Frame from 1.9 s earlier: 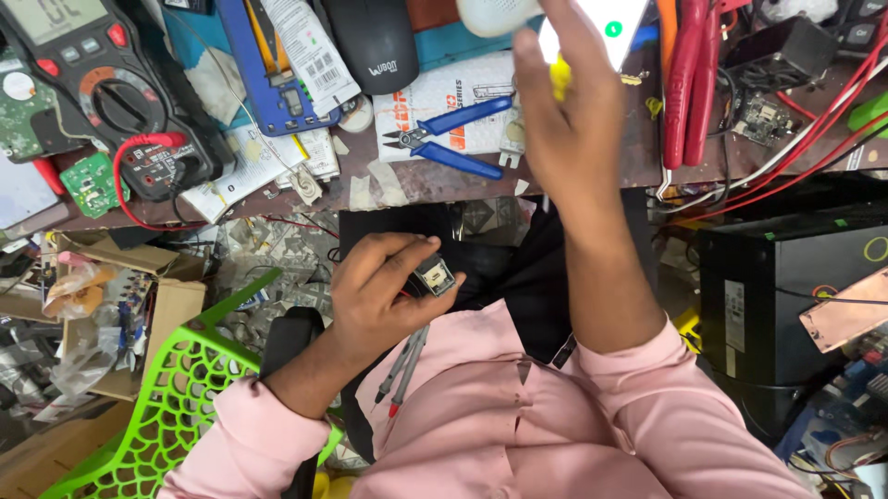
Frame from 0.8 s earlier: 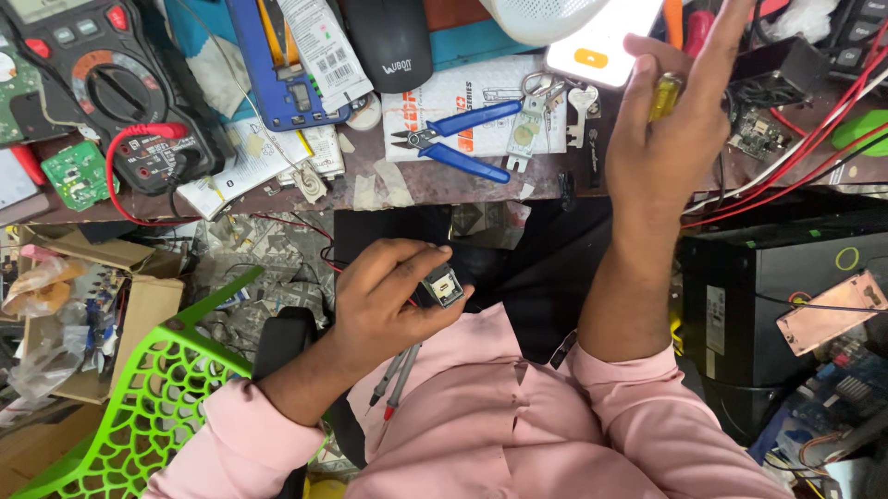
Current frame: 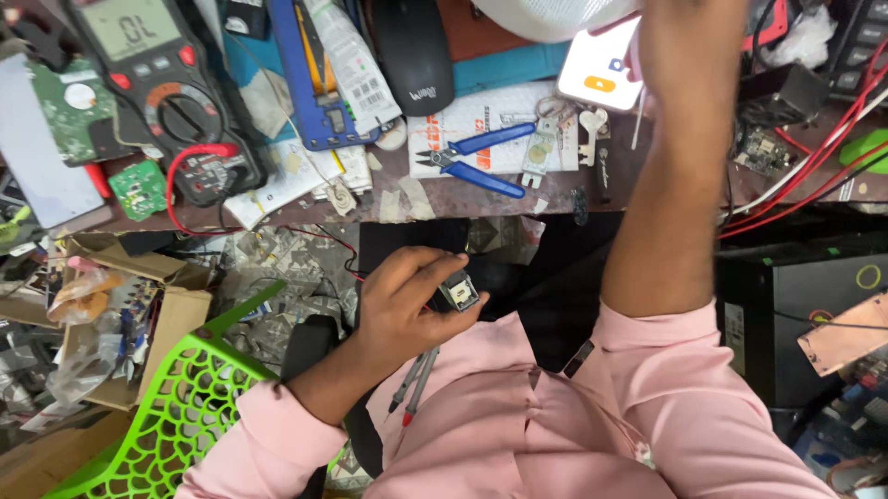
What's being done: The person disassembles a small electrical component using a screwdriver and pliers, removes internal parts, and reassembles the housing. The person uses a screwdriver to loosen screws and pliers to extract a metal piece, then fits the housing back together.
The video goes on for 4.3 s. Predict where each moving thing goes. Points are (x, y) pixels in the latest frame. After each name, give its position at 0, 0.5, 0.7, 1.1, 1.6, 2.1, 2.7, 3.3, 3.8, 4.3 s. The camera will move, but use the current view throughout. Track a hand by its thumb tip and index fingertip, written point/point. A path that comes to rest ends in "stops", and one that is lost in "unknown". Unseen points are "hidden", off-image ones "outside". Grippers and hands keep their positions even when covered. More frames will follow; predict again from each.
small black and white electrical switch: (457, 291) (456, 297) (458, 297) (458, 296) (452, 290) (454, 288) (456, 282) (448, 278) (442, 277) (450, 289)
yellow-handled screwdriver: hidden hidden hidden hidden (703, 162) (662, 165) (552, 273) (531, 149) hidden hidden
smartphone with lit screen: (616, 45) (613, 34) (626, 24) (603, 34) (656, 103) (623, 134) (618, 142) stops
left hand: (480, 291)/(461, 259) (480, 298)/(460, 264) (480, 297)/(460, 262) (480, 296)/(463, 262) (473, 294)/(454, 258) (474, 289)/(455, 255) (475, 285)/(455, 250) (470, 282)/(445, 245) (469, 287)/(435, 241) (457, 333)/(430, 265)

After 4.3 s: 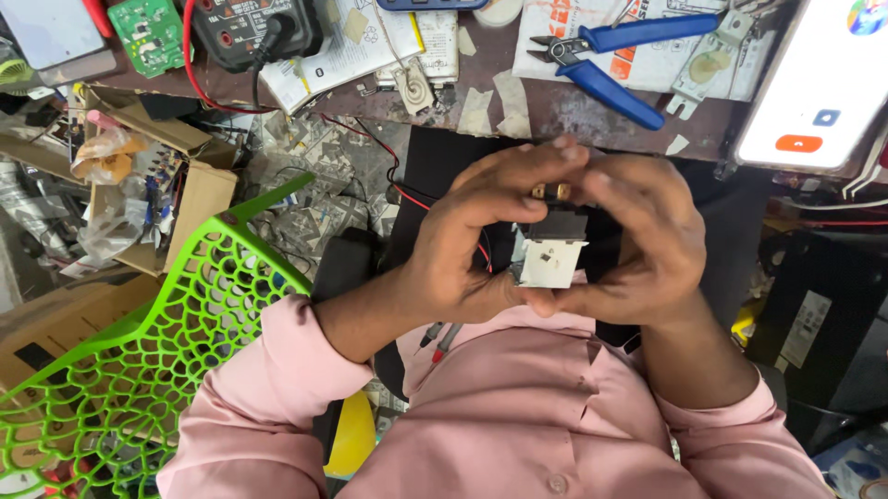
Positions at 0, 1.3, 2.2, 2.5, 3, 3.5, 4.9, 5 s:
small black and white electrical switch: (552, 243) (569, 243) (555, 244) (550, 249) (533, 258) (526, 253) (537, 210) (537, 213)
left hand: (551, 300)/(538, 208) (569, 292)/(569, 195) (560, 257)/(550, 200) (554, 254)/(540, 208) (567, 282)/(534, 205) (558, 290)/(525, 202) (535, 259)/(558, 185) (541, 264)/(559, 181)
right hand: (529, 301)/(592, 177) (576, 275)/(600, 182) (542, 267)/(569, 197) (540, 288)/(563, 206) (570, 263)/(564, 228) (582, 263)/(559, 255) (568, 215)/(594, 178) (565, 213)/(588, 180)

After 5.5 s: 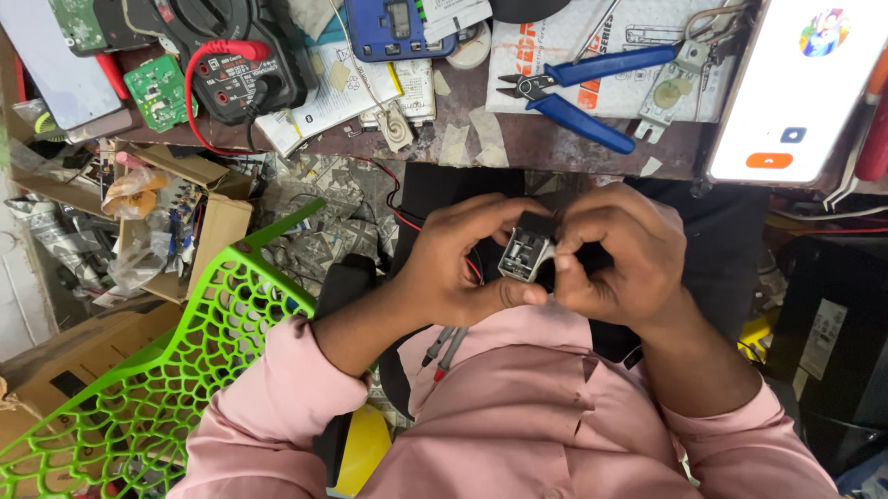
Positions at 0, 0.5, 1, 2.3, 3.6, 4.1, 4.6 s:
small black and white electrical switch: (527, 248) (523, 249) (527, 258) (501, 287) (511, 247) (516, 247) (519, 248)
left hand: (544, 302)/(541, 214) (543, 308)/(536, 212) (544, 316)/(537, 221) (525, 339)/(529, 248) (541, 273)/(496, 213) (533, 263)/(495, 215) (545, 278)/(498, 215)
right hand: (552, 242)/(571, 238) (558, 265)/(577, 267) (550, 269)/(588, 229) (535, 287)/(559, 234) (514, 292)/(509, 204) (524, 284)/(527, 192) (528, 284)/(524, 203)

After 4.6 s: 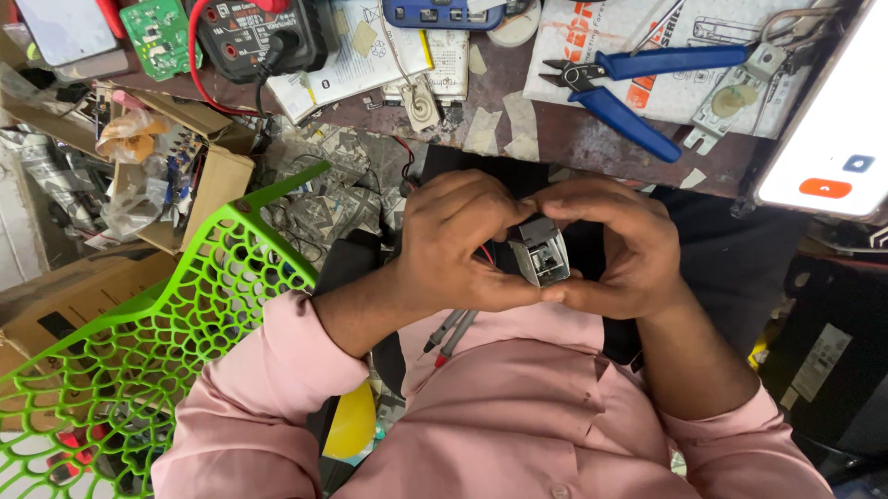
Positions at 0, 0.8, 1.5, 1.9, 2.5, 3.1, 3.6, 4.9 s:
small black and white electrical switch: (540, 251) (539, 242) (550, 246) (543, 243) (545, 243) (547, 250) (538, 218) (529, 235)
red-handled pliers: outside outside outside outside outside outside (847, 344) (611, 367)
left hand: (564, 287)/(522, 214) (538, 250)/(520, 204) (535, 238)/(535, 219) (543, 230)/(530, 207) (539, 230)/(532, 210) (541, 231)/(535, 219) (523, 224)/(529, 185) (539, 234)/(515, 251)
right hand: (544, 289)/(552, 203) (551, 280)/(551, 200) (580, 234)/(557, 201) (560, 227)/(569, 216) (803, 200)/(813, 201) outside (816, 416)/(739, 318) (674, 491)/(568, 406)

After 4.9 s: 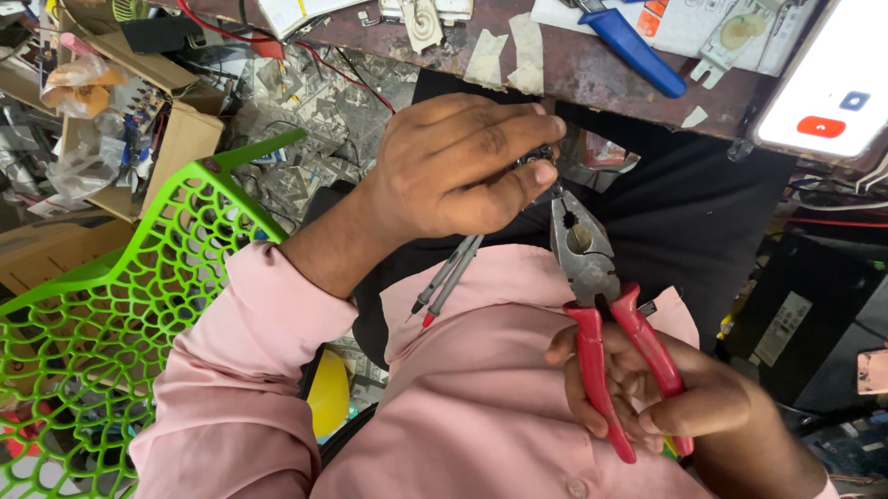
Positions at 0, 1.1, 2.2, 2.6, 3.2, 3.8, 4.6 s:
small black and white electrical switch: (538, 155) (539, 175) (532, 142) (538, 143) (536, 148) (539, 161) (475, 111)
red-handled pliers: (605, 312) (611, 316) (579, 306) (576, 306) (577, 304) (581, 308) (632, 289)
left hand: (546, 158)/(526, 168) (544, 168)/(508, 182) (538, 129)/(520, 150) (540, 130)/(521, 150) (540, 135)/(522, 155) (541, 146)/(517, 170) (532, 145)/(465, 58)
right hand: (664, 428)/(559, 354) (677, 433)/(580, 372) (645, 431)/(526, 354) (639, 430)/(524, 356) (633, 427)/(540, 372) (635, 432)/(561, 383) (664, 420)/(569, 324)

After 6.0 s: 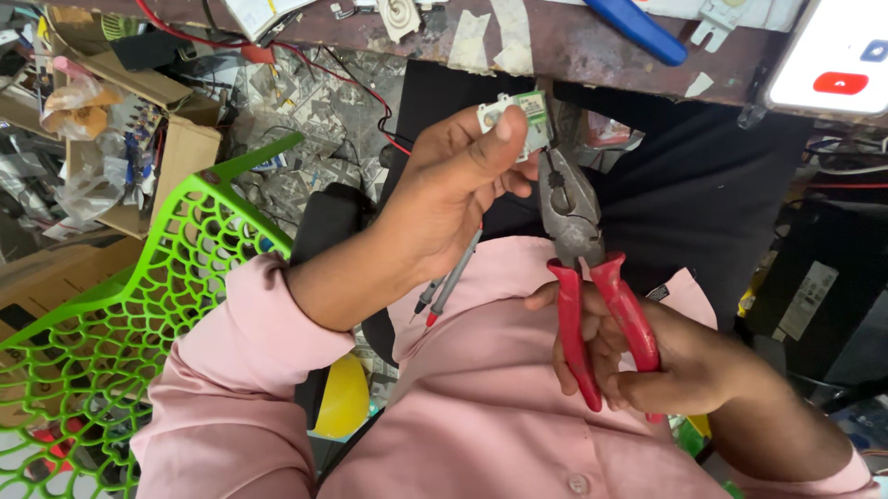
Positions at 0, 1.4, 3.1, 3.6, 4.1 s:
small black and white electrical switch: (518, 122) (508, 109) (535, 114) (561, 180) (566, 203)
red-handled pliers: (588, 270) (563, 276) hidden hidden hidden
left hand: (505, 124)/(529, 140) (477, 101)/(530, 136) (550, 144)/(560, 98) (591, 220)/(563, 121) (581, 220)/(562, 153)
right hand: (632, 400)/(541, 299) (618, 400)/(522, 308) unknown

